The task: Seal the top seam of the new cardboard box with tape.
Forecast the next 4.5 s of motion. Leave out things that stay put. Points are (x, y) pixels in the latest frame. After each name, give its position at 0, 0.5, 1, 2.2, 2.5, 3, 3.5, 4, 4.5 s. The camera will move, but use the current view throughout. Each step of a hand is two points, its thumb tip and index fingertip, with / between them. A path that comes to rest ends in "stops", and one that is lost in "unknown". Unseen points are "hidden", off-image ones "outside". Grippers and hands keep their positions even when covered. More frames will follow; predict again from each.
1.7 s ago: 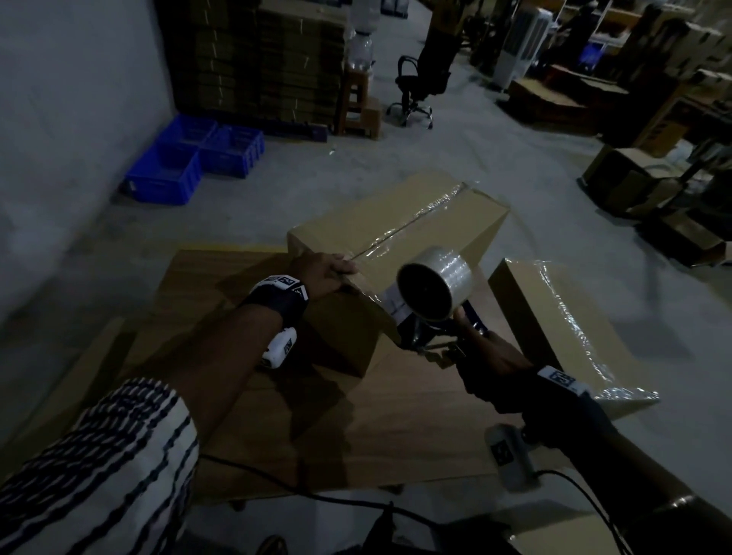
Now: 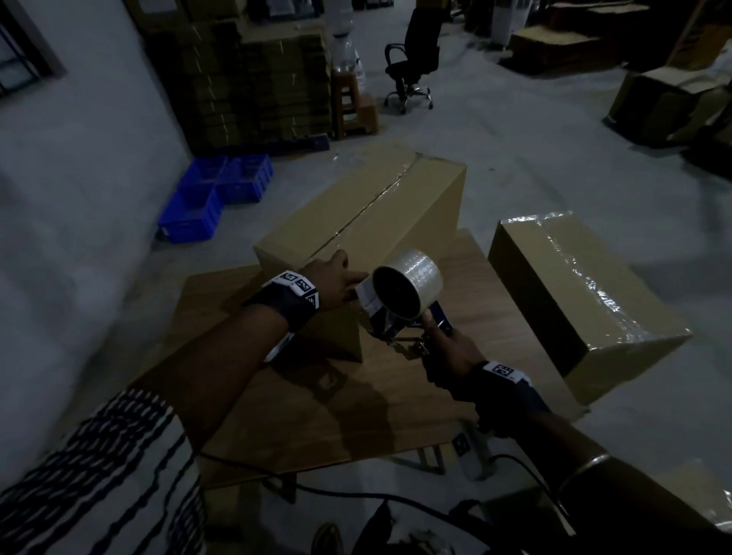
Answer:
long brown cardboard box: (366, 238) (365, 238) (365, 236) (367, 235) (364, 234) (358, 237) (352, 254) (366, 292) (367, 295)
handheld tape dispenser with clear tape roll: (405, 315) (402, 316) (399, 312) (439, 316) (435, 308) (418, 282) (376, 259) (292, 250) (315, 244)
left hand: (351, 294)/(361, 277) (350, 295)/(351, 288) (346, 287)/(349, 279) (373, 279)/(369, 248) (359, 297)/(354, 263) (357, 301)/(352, 276) (326, 315)/(323, 298) (241, 340)/(254, 318) (256, 295)/(269, 290)
right hand: (420, 310)/(416, 345) (416, 309)/(412, 342) (417, 302)/(414, 345) (453, 308)/(448, 360) (447, 302)/(439, 348) (436, 278)/(428, 332) (383, 251)/(376, 308) (311, 238)/(317, 305) (330, 235)/(306, 263)

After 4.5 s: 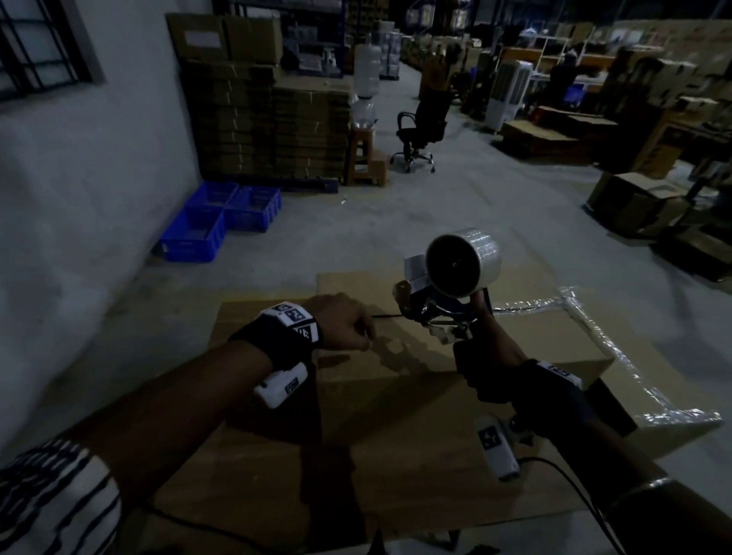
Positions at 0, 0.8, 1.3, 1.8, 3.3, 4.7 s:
long brown cardboard box: (446, 349) (430, 347) stops
handheld tape dispenser with clear tape roll: (452, 298) (622, 258) (623, 269) (629, 266) (586, 281) (611, 292)
left hand: (370, 340)/(375, 336) (561, 248)/(559, 261) (563, 246)/(564, 266) (557, 276)/(555, 279) (531, 254)/(525, 260) (535, 274)/(518, 267)
right hand: (477, 292)/(433, 315) (656, 242)/(603, 265) (658, 257)/(600, 273) (645, 266)/(610, 263) (611, 271)/(582, 284) (633, 293)/(599, 313)

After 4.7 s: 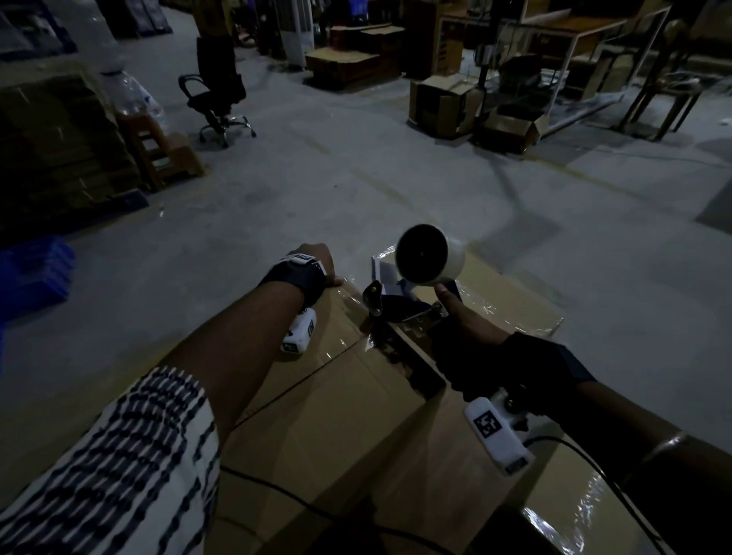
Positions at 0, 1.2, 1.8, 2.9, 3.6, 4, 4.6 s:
long brown cardboard box: (263, 429) (244, 437) (229, 445) (221, 438) (206, 427) (204, 415) (189, 413)
handheld tape dispenser with clear tape roll: (417, 295) (423, 308) (430, 324) (442, 329) (419, 301) (428, 325) (420, 313)
left hand: (346, 282)/(324, 281) (344, 290)/(347, 284) (362, 310)/(370, 304) (355, 305)/(373, 301) (348, 297)/(355, 292) (347, 299)/(359, 296) (352, 300)/(360, 299)
right hand: (440, 286)/(414, 329) (440, 294)/(424, 347) (452, 309)/(436, 372) (461, 315)/(454, 372) (433, 293)/(428, 324) (445, 316)/(459, 375) (427, 305)/(453, 358)

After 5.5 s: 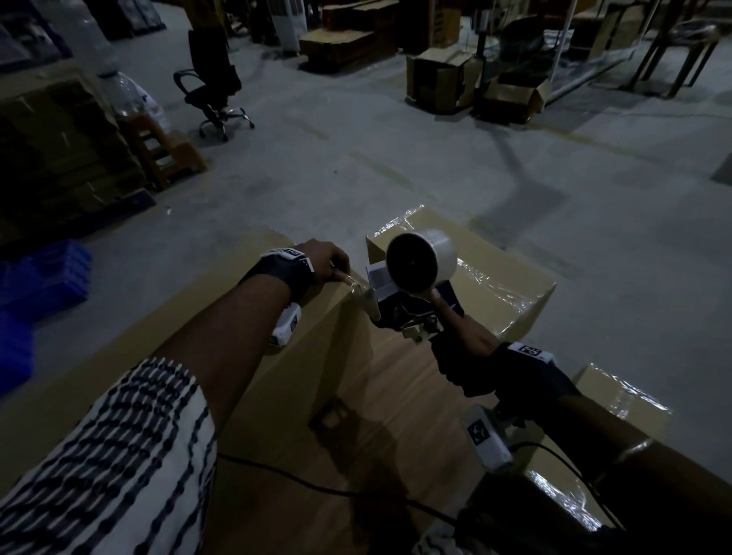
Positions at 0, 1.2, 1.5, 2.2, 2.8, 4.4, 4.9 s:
long brown cardboard box: (200, 372) (206, 364) (214, 365) (219, 363) (223, 358) (225, 366) (217, 376)
left hand: (346, 279)/(348, 275) (369, 288)/(368, 282) (370, 290)/(364, 284) (367, 290)/(359, 287) (367, 297)/(370, 265) (369, 286)/(369, 268) (347, 310)/(365, 300)
right hand: (427, 288)/(422, 345) (436, 302)/(425, 358) (434, 300)/(436, 353) (437, 291)/(440, 345) (436, 290)/(446, 340) unknown

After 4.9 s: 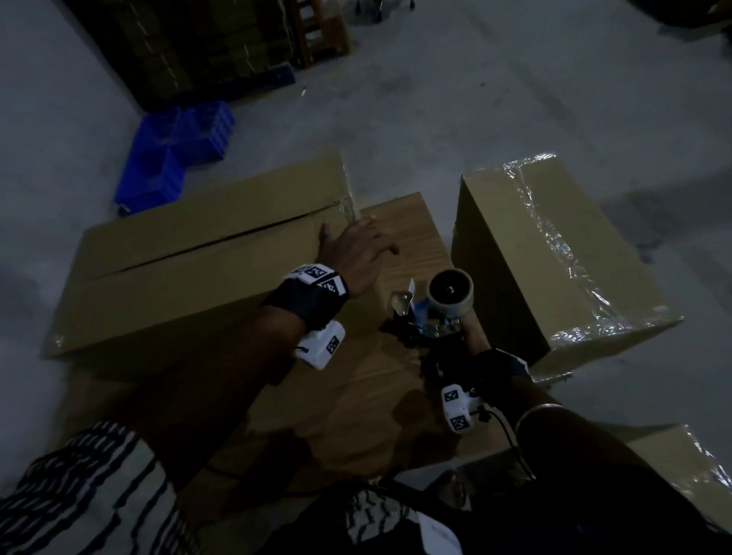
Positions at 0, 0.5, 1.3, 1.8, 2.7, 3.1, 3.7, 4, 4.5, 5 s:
long brown cardboard box: (223, 269) (198, 276) (158, 298) (154, 301) (172, 289) (180, 285) (188, 283) (191, 282) (188, 282) (184, 282)
left hand: (372, 253)/(399, 249) (362, 291)/(371, 246) (330, 297)/(319, 237) (306, 266)/(312, 257) (309, 247)/(310, 198) (310, 228)/(311, 194) (306, 236)/(312, 175) (307, 235)/(313, 180) (308, 234)/(310, 186) (305, 236)/(316, 179)

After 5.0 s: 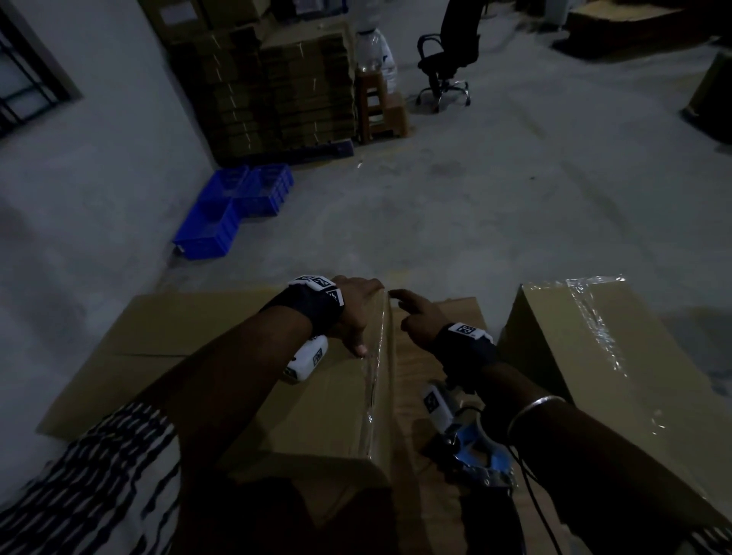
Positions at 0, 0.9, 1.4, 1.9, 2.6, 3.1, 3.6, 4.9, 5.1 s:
long brown cardboard box: (229, 387) (207, 389) (210, 409) (210, 428) (209, 455) (204, 453) (200, 447) (195, 447) (194, 450)
left hand: (362, 356)/(379, 289) (323, 355)/(312, 280) (295, 374)/(289, 305) (264, 424)/(275, 354) (231, 483)/(235, 403) (180, 483)/(179, 417) (120, 472)/(125, 411) (60, 505)/(86, 431) (64, 504)/(89, 429)
right hand: (411, 328)/(390, 292) (356, 362)/(366, 336) unknown

